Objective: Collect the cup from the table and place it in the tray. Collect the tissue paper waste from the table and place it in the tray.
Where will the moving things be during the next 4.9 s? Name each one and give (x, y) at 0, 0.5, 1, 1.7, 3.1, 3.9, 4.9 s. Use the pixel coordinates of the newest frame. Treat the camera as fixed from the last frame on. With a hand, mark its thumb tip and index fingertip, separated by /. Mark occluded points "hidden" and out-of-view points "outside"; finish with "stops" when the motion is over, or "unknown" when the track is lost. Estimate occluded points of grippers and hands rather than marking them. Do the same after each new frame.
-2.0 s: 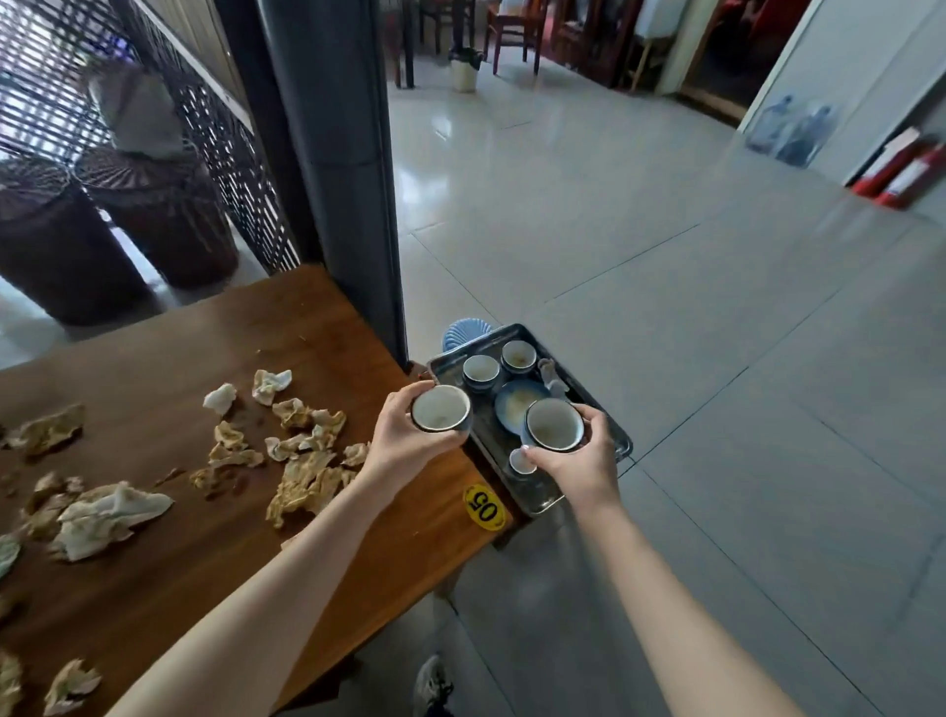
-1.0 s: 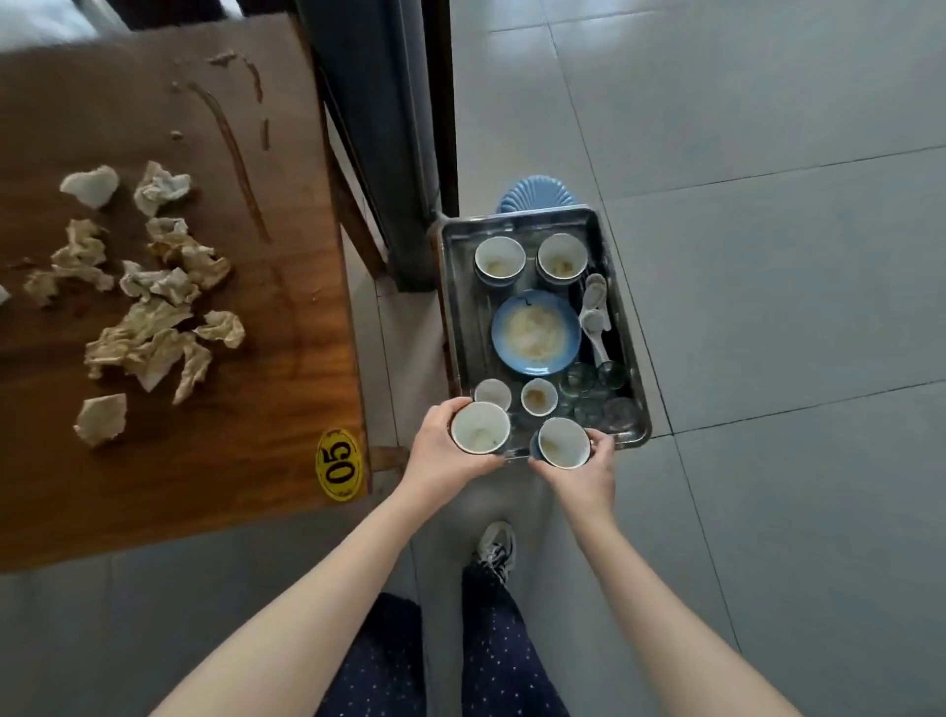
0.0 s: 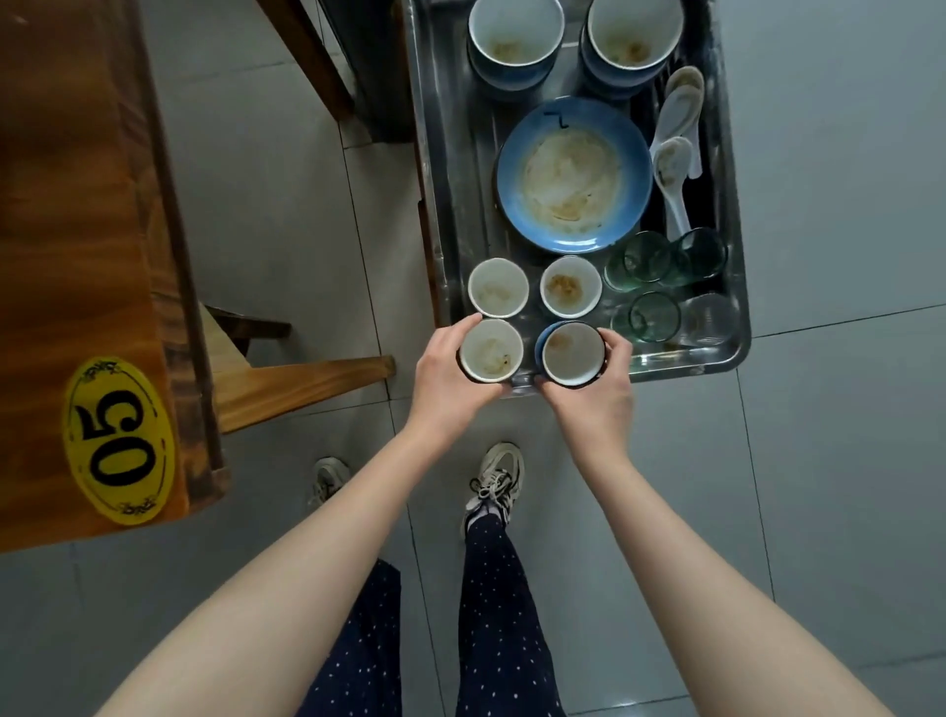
left hand: (509, 387)/(479, 317) (503, 388)/(478, 327) (491, 402)/(464, 322) (224, 339)/(117, 93) unknown
right hand: (542, 378)/(591, 334) (540, 376)/(586, 320) (555, 399)/(604, 338) (749, 454)/(783, 328) unknown

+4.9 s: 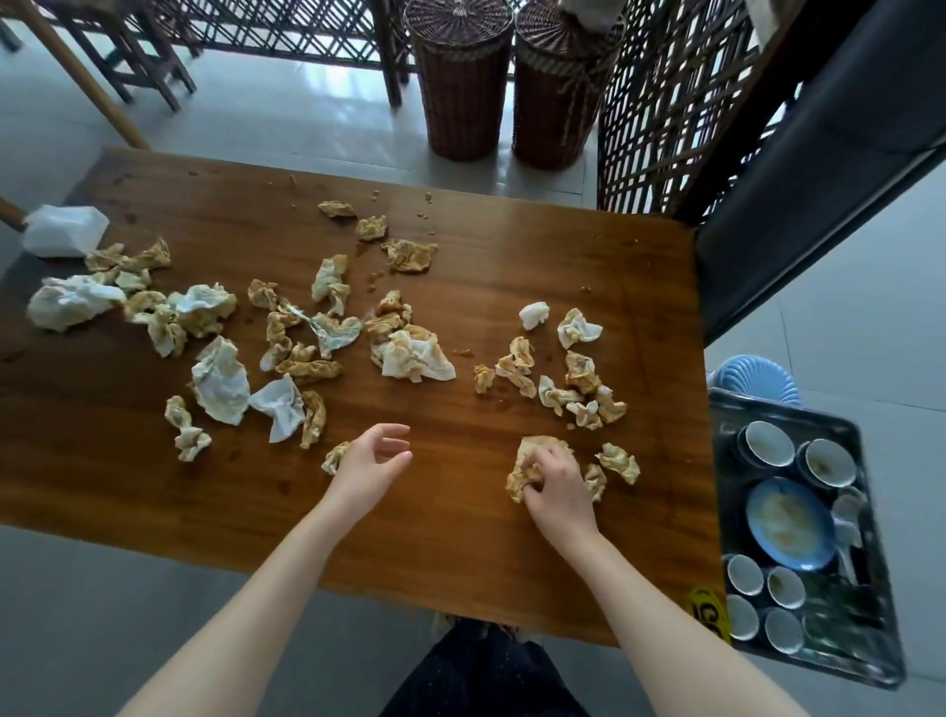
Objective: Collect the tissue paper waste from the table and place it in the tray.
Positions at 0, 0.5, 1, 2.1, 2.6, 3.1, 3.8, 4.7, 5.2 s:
wad of brown-stained tissues: (535, 463) (642, 482) (713, 492) (796, 512) (794, 522) (801, 538) (837, 573) (849, 599) (842, 588)
brown tissue scraps: (618, 463) (618, 463) (618, 463) (618, 463) (599, 473) (630, 483) (610, 427) (620, 448) (590, 414)
left hand: (410, 449)/(408, 426) (521, 478)/(523, 439) (609, 504)/(632, 425) (615, 475)/(611, 415) (571, 470)/(597, 444) (629, 484)/(644, 457) (610, 454)/(641, 390) (644, 459)/(638, 421) (607, 428)/(629, 414)
right hand: (529, 483)/(520, 469) (630, 508)/(628, 489) (717, 515)/(720, 498) (806, 531)/(813, 512) (797, 538)/(806, 517) (805, 550)/(817, 532) (842, 589)/(855, 568) (858, 612)/(867, 589) (854, 601)/(862, 577)

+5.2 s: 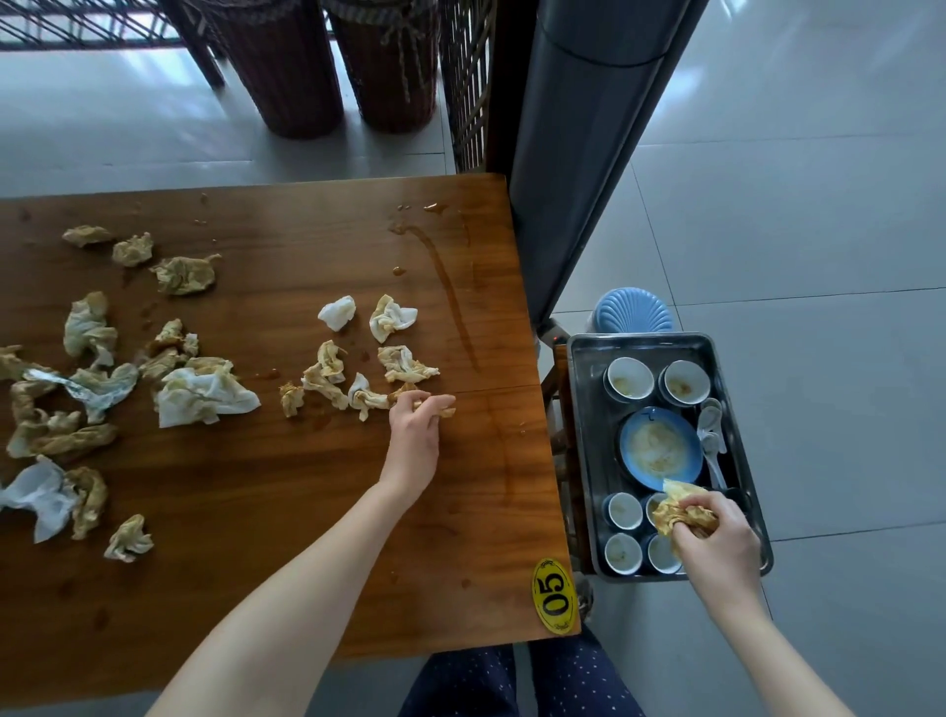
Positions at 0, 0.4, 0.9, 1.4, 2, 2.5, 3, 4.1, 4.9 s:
wad of brown-stained tissues: (683, 510) (697, 488) (700, 451) (663, 454) stops
brown tissue scraps: (429, 402) (512, 399) (596, 419) (630, 426) (648, 427) stops
crumpled stained white tissues: (395, 374) (395, 374) (395, 374) (395, 374) (395, 374) (395, 374) (395, 374) (427, 400) (476, 428)
left hand: (429, 420)/(451, 399) (530, 401)/(539, 376) (639, 410)/(645, 391) (676, 416)/(678, 401) (690, 414)/(662, 385) (541, 415)/(541, 389) (319, 447)/(322, 413) (279, 397)/(328, 338) (294, 407)/(328, 381)
right hand: (676, 530)/(677, 507) (707, 501)/(710, 482) (734, 452)/(733, 439) (733, 460)/(736, 430) (759, 469)/(757, 442) (679, 444)/(672, 422) (446, 435)/(448, 401) (415, 399)/(410, 390) (459, 430)/(455, 419)

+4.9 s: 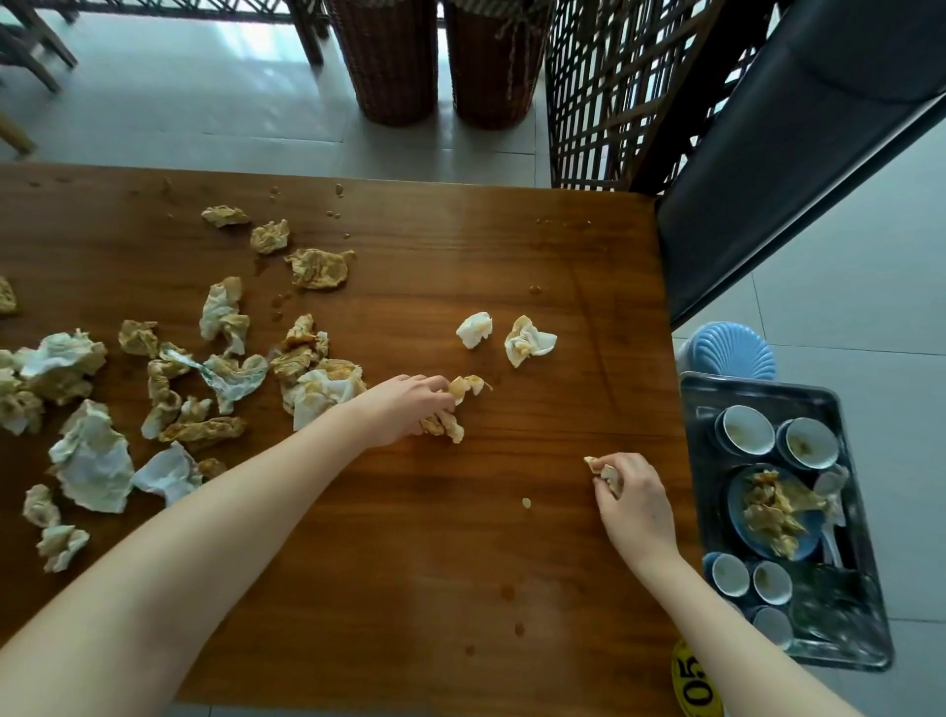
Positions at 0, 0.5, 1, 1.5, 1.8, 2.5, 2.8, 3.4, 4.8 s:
crumpled stained white tissues: (605, 473) (615, 472) (663, 478) (821, 516) (870, 535) (823, 518) stops
twisted brown-stained tissues: (448, 407) (438, 402) (465, 399) (764, 461) (846, 499) (844, 491) (878, 500) hidden hidden
small white tissue bunch: (504, 337) (504, 337) (504, 337) (504, 337) (504, 337) (504, 337) (504, 337) (504, 337) (465, 336)
left hand: (422, 426)/(457, 402) (428, 435)/(445, 405) (479, 421)/(468, 394) (770, 487)/(760, 460) (845, 525)/(838, 500) (868, 535)/(840, 484) (857, 512)/(833, 457) (699, 453)/(668, 404) (342, 398)/(321, 367)
right hand: (599, 477)/(594, 464) (606, 476)/(602, 464) (664, 490)/(662, 477) (850, 529)/(864, 518) (906, 541)/(915, 529) (916, 603)/(924, 570) (916, 574)/(918, 540) (826, 490)/(828, 455) (463, 345)/(457, 335)

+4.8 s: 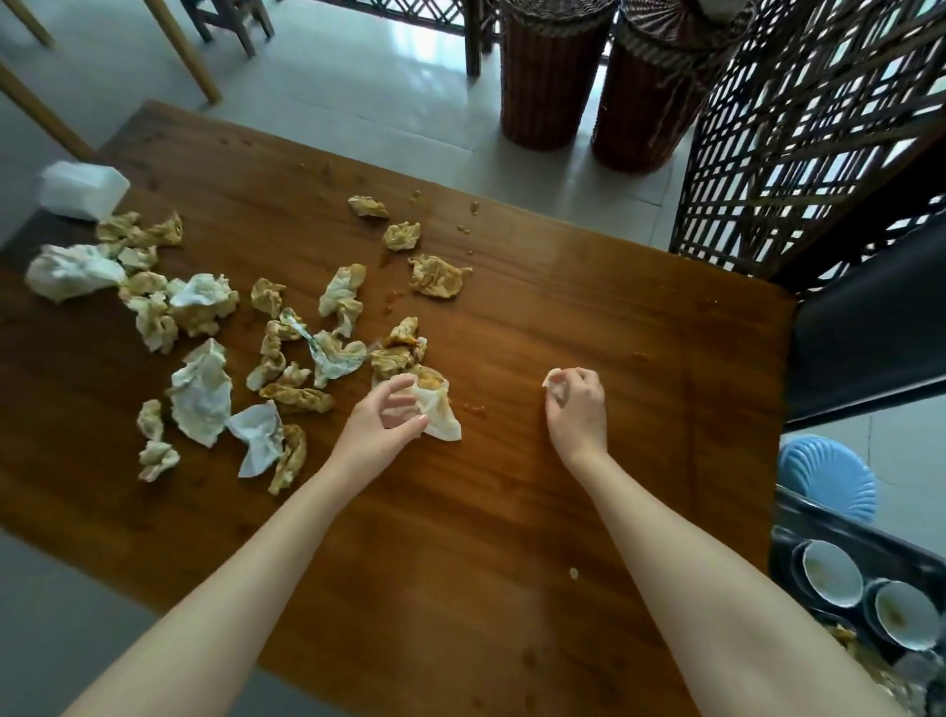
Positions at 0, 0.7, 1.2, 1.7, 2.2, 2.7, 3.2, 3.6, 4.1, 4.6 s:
small white tissue bunch: (556, 384) (532, 407) (424, 420) (403, 419) (426, 443) (487, 496) (508, 515) (527, 563) (602, 689) outside
large stained white tissue: (432, 407) (432, 407) (432, 407) (396, 401) (407, 414) (469, 454) (491, 468) (509, 512) (581, 615) outside
crumpled brown tissue: (398, 349) (398, 349) (398, 349) (398, 349) (398, 349) (417, 361) (434, 396) (429, 409) (466, 419) (653, 627)
left hand: (429, 415)/(416, 378) (353, 522)/(337, 485) (304, 475)/(294, 438) (251, 409)/(255, 379) (331, 391)/(342, 363) (413, 404)/(427, 333) (429, 436)/(443, 388) (405, 409)/(425, 406) (447, 444)/(465, 412) outside
right hand: (552, 393)/(549, 381) (557, 413)/(536, 409) (431, 428)/(410, 420) (407, 432)/(406, 384) (420, 449)/(425, 403) (467, 493)/(490, 449) (485, 509)/(513, 467) (502, 553)/(532, 511) (573, 670)/(621, 634) outside

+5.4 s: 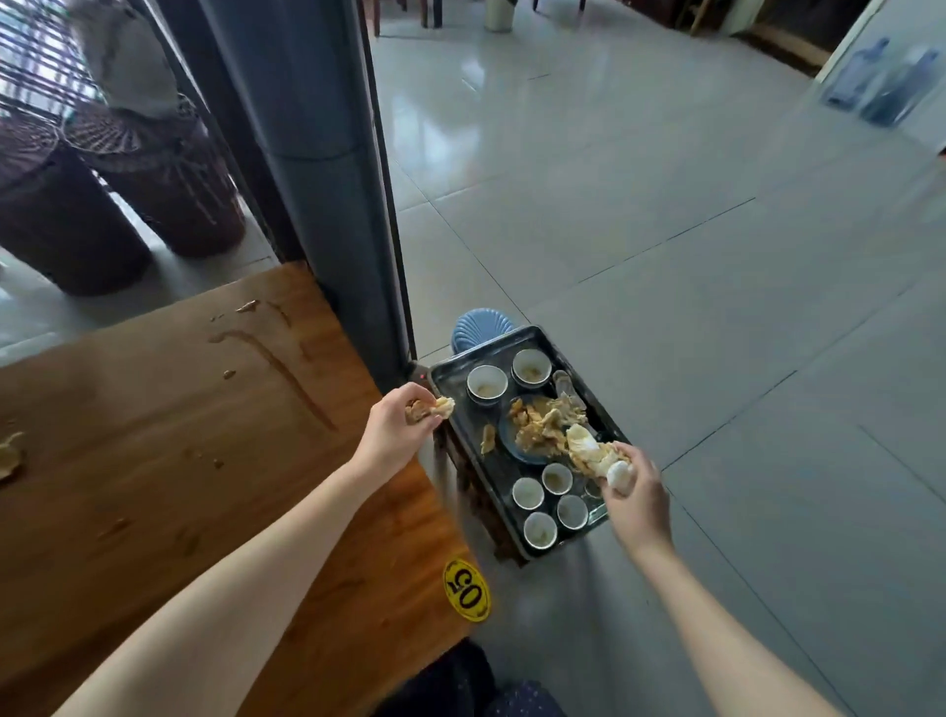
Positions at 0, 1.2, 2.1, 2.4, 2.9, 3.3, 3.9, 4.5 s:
small white tissue bunch: (621, 476) (576, 409) (619, 450) hidden hidden hidden hidden hidden
large stained white tissue: (591, 452) (550, 431) (553, 434) (553, 434) (553, 434) (553, 434) hidden hidden
crumpled brown tissue: (432, 408) (518, 407) (513, 416) (513, 416) (513, 416) (513, 416) hidden hidden
left hand: (440, 419)/(434, 407) (536, 385)/(529, 375) (458, 413)/(445, 396) (389, 481)/(372, 459) outside/(160, 706) outside outside outside
right hand: (612, 481)/(613, 448) (579, 415)/(570, 387) (561, 393)/(546, 371) (516, 431)/(499, 404) (361, 577)/(336, 539) (220, 672)/(187, 626) (43, 712)/(5, 685) outside

